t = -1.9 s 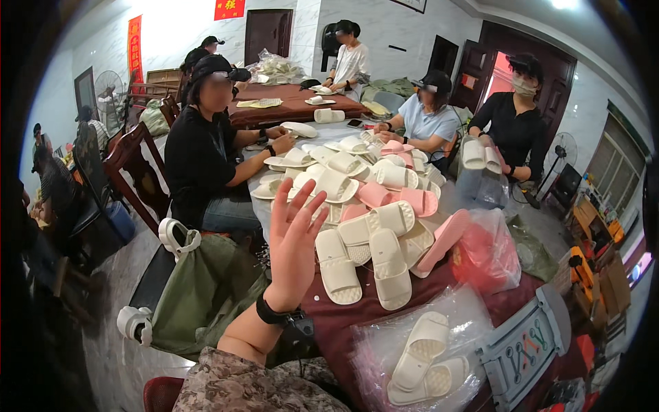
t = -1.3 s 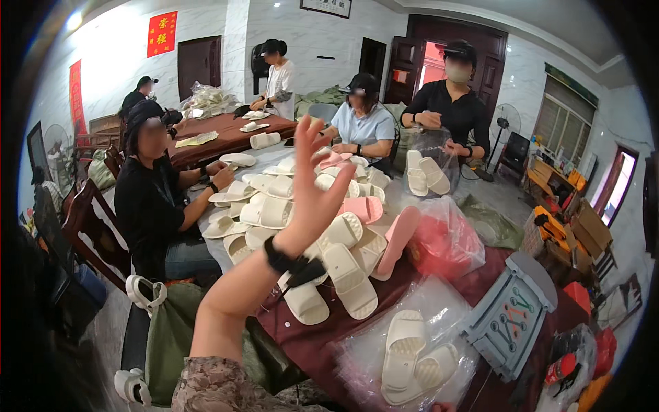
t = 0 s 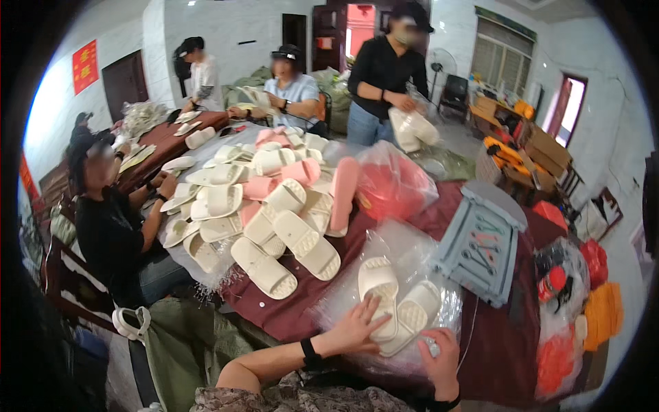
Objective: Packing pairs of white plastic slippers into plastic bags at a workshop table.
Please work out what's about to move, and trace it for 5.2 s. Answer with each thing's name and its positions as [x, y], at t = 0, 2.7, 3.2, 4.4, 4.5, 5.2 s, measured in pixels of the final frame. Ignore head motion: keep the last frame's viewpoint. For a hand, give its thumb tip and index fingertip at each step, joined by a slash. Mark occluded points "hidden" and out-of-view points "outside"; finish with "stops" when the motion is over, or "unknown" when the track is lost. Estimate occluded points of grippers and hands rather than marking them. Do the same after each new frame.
white plastic slipper: [411, 317] [412, 318] [425, 296] [411, 292] stops
right hand: [420, 344]/[426, 336] [413, 315]/[435, 301] [439, 292]/[445, 279] [390, 313]/[408, 294] stops

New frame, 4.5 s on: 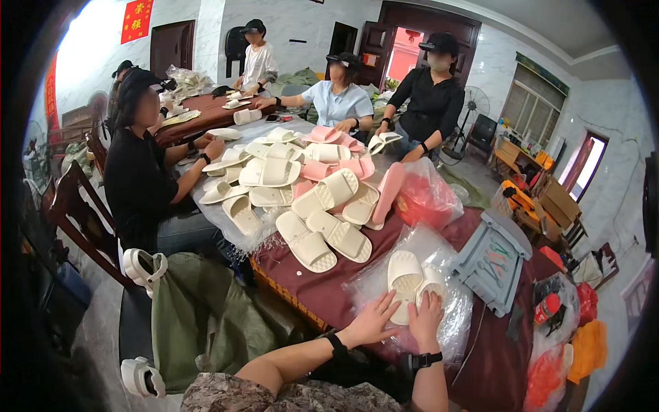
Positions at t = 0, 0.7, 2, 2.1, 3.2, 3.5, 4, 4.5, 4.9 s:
white plastic slipper: [404, 285] [404, 285] [397, 279] [398, 278] [422, 325] [414, 324] [418, 329] [421, 344] [422, 345]
white plastic slipper: [430, 291] [431, 291] [426, 285] [426, 284] [448, 314] [443, 314] [447, 321] [451, 336] [452, 335]
left hand: [398, 330]/[400, 300] [399, 277]/[386, 236] [388, 340]/[397, 321] stops
right hand: [409, 306]/[426, 292] [411, 304]/[428, 291] [406, 299]/[420, 288] [407, 299]/[421, 288] [438, 317]/[445, 321] [430, 323]/[438, 323] [429, 324]/[441, 322] [433, 340]/[444, 335] [436, 343]/[446, 338]

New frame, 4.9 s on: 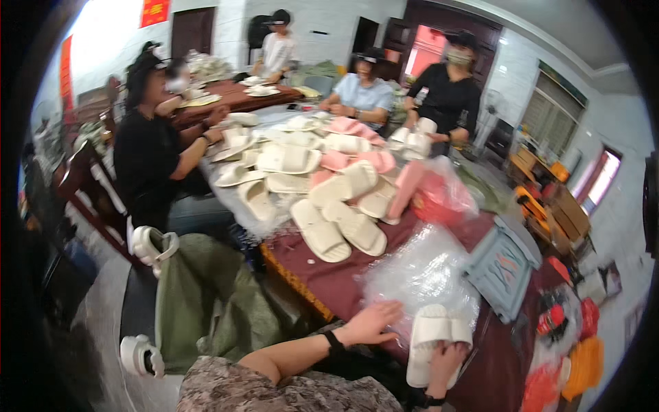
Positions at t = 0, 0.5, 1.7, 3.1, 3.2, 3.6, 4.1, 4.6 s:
white plastic slipper: [426, 343] [423, 343] [424, 340] [453, 346] [456, 351] [396, 374] [416, 353] [416, 358]
white plastic slipper: [457, 336] [455, 340] [456, 337] [480, 338] [485, 342] [427, 343] [447, 345] [450, 348]
left hand: [396, 334]/[402, 312] [393, 335]/[399, 313] [412, 320]/[426, 293] [387, 344]/[403, 310] [389, 340]/[406, 310] [405, 330]/[418, 313] [386, 326]/[412, 312] [395, 324]/[404, 314]
right hand: [440, 342]/[450, 338] [438, 342]/[447, 341] [437, 340]/[447, 340] [463, 348]/[470, 339] [467, 354]/[474, 344] [416, 372]/[416, 356] [432, 354]/[435, 352] [432, 358]/[437, 350]

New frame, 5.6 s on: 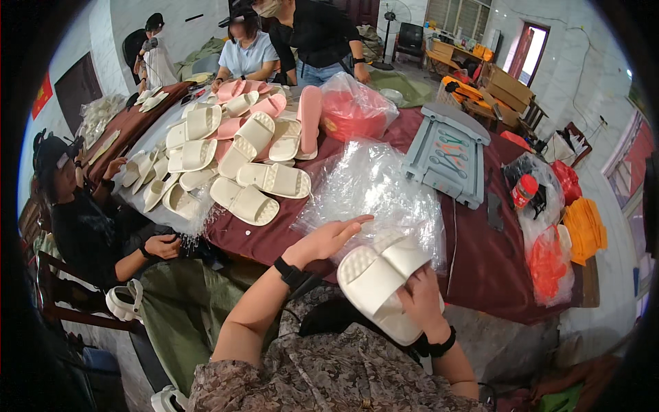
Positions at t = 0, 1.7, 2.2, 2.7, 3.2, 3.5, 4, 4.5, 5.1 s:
white plastic slipper: [375, 290] [359, 209] stops
white plastic slipper: [409, 262] [392, 208] stops
clear plastic bag: [375, 204] [386, 219] [383, 212] stops
right hand: [394, 290]/[396, 274] [379, 263]/[384, 247] [383, 267]/[388, 252] [384, 264]/[389, 248] [383, 265]/[387, 249] [383, 263]/[385, 246] [383, 263]/[387, 247] [383, 261]/[386, 246] [382, 266]/[388, 250]

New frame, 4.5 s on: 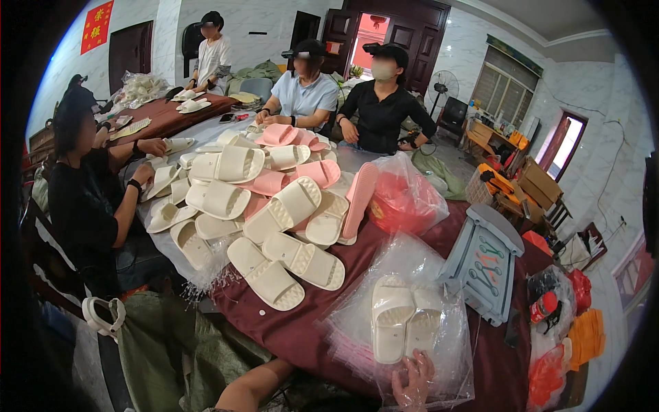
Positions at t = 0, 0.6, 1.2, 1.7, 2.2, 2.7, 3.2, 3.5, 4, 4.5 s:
clear plastic bag: [416, 328] [416, 328] [416, 328] [416, 328] [416, 328] [416, 328] [416, 328] [416, 328] [416, 328] [406, 339]
left hand: [327, 339]/[329, 331] [325, 340]/[324, 330] [326, 352]/[323, 342] [327, 348]/[323, 337] [332, 342]/[331, 335] [310, 342]/[314, 341] [274, 351]/[277, 351] [271, 347]/[268, 339] [321, 366]/[321, 342] [359, 386]/[358, 371]
right hand: [399, 371]/[407, 358] [395, 373]/[405, 359] [396, 372]/[404, 359] [395, 374]/[405, 361] [392, 373]/[402, 361] [392, 373]/[403, 361] [393, 370]/[403, 358] [392, 371]/[403, 357] outside [470, 377]/[457, 370]

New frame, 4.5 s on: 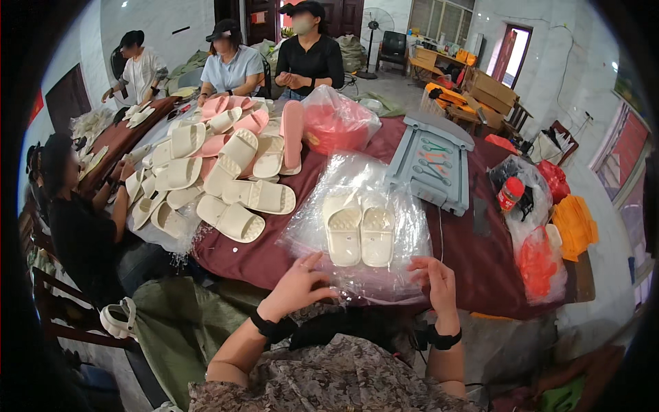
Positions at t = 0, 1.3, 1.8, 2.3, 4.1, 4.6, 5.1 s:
white plastic slipper: [343, 229] [304, 256] [305, 251] [207, 220] hidden hidden hidden
white plastic slipper: [377, 230] [342, 245] [345, 243] [255, 220] hidden hidden hidden
clear plastic bag: [364, 240] [329, 261] [329, 256] [234, 223] hidden hidden hidden
white plastic slipper: [230, 218] [230, 218] [230, 218] [230, 218] [230, 218] [225, 217] [275, 232]
left hand: [333, 293]/[328, 279] [346, 287]/[357, 285] [344, 291]/[348, 276] [240, 269]/[234, 249] [255, 320]/[255, 313] [253, 227]/[244, 214] [284, 212]/[266, 202]
right hand: [433, 260]/[420, 256] [343, 304]/[347, 265] [351, 317]/[346, 278] [381, 263]/[387, 244] [386, 268]/[394, 249] [378, 269]/[387, 250] [373, 269]/[383, 249]

